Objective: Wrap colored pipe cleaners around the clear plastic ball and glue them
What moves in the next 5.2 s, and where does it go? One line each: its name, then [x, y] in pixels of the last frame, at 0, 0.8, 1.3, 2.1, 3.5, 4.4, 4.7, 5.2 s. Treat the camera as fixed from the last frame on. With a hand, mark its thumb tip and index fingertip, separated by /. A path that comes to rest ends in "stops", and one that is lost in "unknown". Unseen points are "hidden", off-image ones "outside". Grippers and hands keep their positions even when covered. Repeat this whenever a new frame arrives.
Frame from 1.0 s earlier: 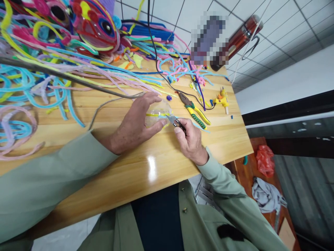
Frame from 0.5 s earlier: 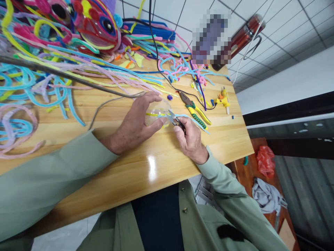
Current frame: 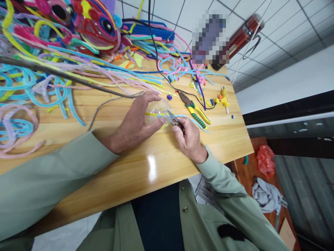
clear plastic ball with yellow stripe: [158, 114] [158, 114] [158, 114] [157, 114] [161, 117] stops
light blue pipe cleaner: [184, 116] [174, 117] [170, 117] [167, 116] [179, 132] [177, 139] stops
small black thread snips: [175, 121] [182, 117] [184, 114] [178, 112] [180, 114] [178, 122] [178, 123] [181, 121]
left hand: [161, 119]/[162, 101] [159, 118]/[160, 101] [161, 119]/[160, 101] [162, 118]/[161, 101] [161, 121]/[170, 105] [159, 127]/[169, 110] stops
right hand: [173, 128]/[170, 122] [180, 125]/[178, 122] [165, 115]/[175, 121] [163, 114]/[173, 119] [175, 122]/[173, 114] [175, 126]/[172, 125] stops

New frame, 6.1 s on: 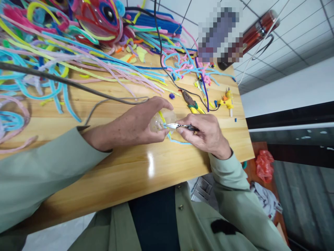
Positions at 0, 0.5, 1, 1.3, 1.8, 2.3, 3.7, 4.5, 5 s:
clear plastic ball with yellow stripe: [162, 121] [162, 121] [161, 121] [161, 121] [156, 112] [153, 108] [158, 106] [161, 111] [161, 112]
light blue pipe cleaner: [179, 142] [179, 143] [179, 143] [181, 143] [179, 137] [179, 133] [192, 105] [198, 102] [198, 96]
small black thread snips: [181, 127] [181, 126] [182, 126] [188, 118] [200, 118] [199, 113] [237, 123] stops
left hand: [163, 129]/[171, 111] [163, 129]/[171, 111] [162, 129]/[171, 111] [162, 128]/[169, 109] [161, 113]/[162, 98] [158, 109]/[155, 76] [158, 112]/[154, 87] [160, 120]/[159, 95] [161, 121]/[163, 97]
right hand: [175, 130]/[175, 129] [176, 128]/[175, 127] [176, 129]/[177, 129] [185, 123]/[184, 120] [187, 121]/[190, 123] [195, 115]/[197, 118] [172, 106]/[173, 93] [174, 107]/[176, 108] [173, 108]/[177, 106]

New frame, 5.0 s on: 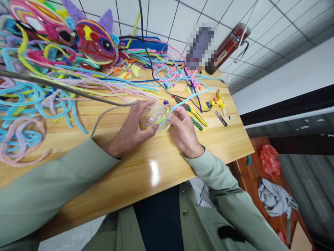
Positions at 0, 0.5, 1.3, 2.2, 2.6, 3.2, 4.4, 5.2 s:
clear plastic ball with yellow stripe: [156, 117] [157, 119] [159, 123] stops
light blue pipe cleaner: [186, 100] [186, 98] [184, 96] [185, 96] [181, 96] [178, 93] [184, 98] [184, 99]

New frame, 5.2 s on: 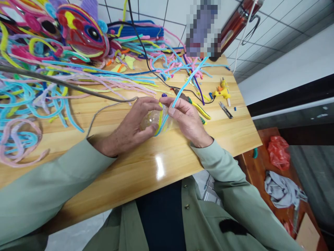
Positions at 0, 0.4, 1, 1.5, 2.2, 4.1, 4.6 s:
clear plastic ball with yellow stripe: [156, 120] [156, 121] [157, 121] [157, 121] [154, 119] [150, 111] [154, 117]
light blue pipe cleaner: [182, 90] [180, 90] [180, 90] [179, 90] [185, 90] [184, 105] [184, 104]
left hand: [157, 125]/[164, 111] [158, 126]/[165, 113] [158, 125]/[165, 115] [159, 126]/[165, 113] [158, 128]/[156, 105] [159, 124]/[150, 98] [162, 128]/[155, 106]

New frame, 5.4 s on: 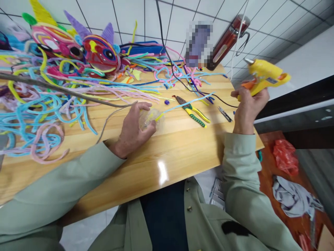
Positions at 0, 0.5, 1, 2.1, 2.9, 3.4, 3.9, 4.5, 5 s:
clear plastic ball with yellow stripe: [151, 121] [149, 121] [148, 116] stops
light blue pipe cleaner: [185, 104] [178, 103] [168, 101] [173, 97] stops
yellow hot glue gun: [264, 75] hidden [185, 90] [181, 110] [177, 116] stops
left hand: [152, 121]/[148, 110] [152, 116]/[145, 109] [147, 109]/[146, 103] [148, 108]/[142, 103] [148, 107]/[146, 102] [149, 107]/[148, 103] stops
right hand: [238, 89]/[243, 85] [218, 97]/[219, 94] [184, 109]/[182, 109] [177, 124]/[182, 126] [176, 127]/[178, 126] [177, 126]/[179, 127] stops

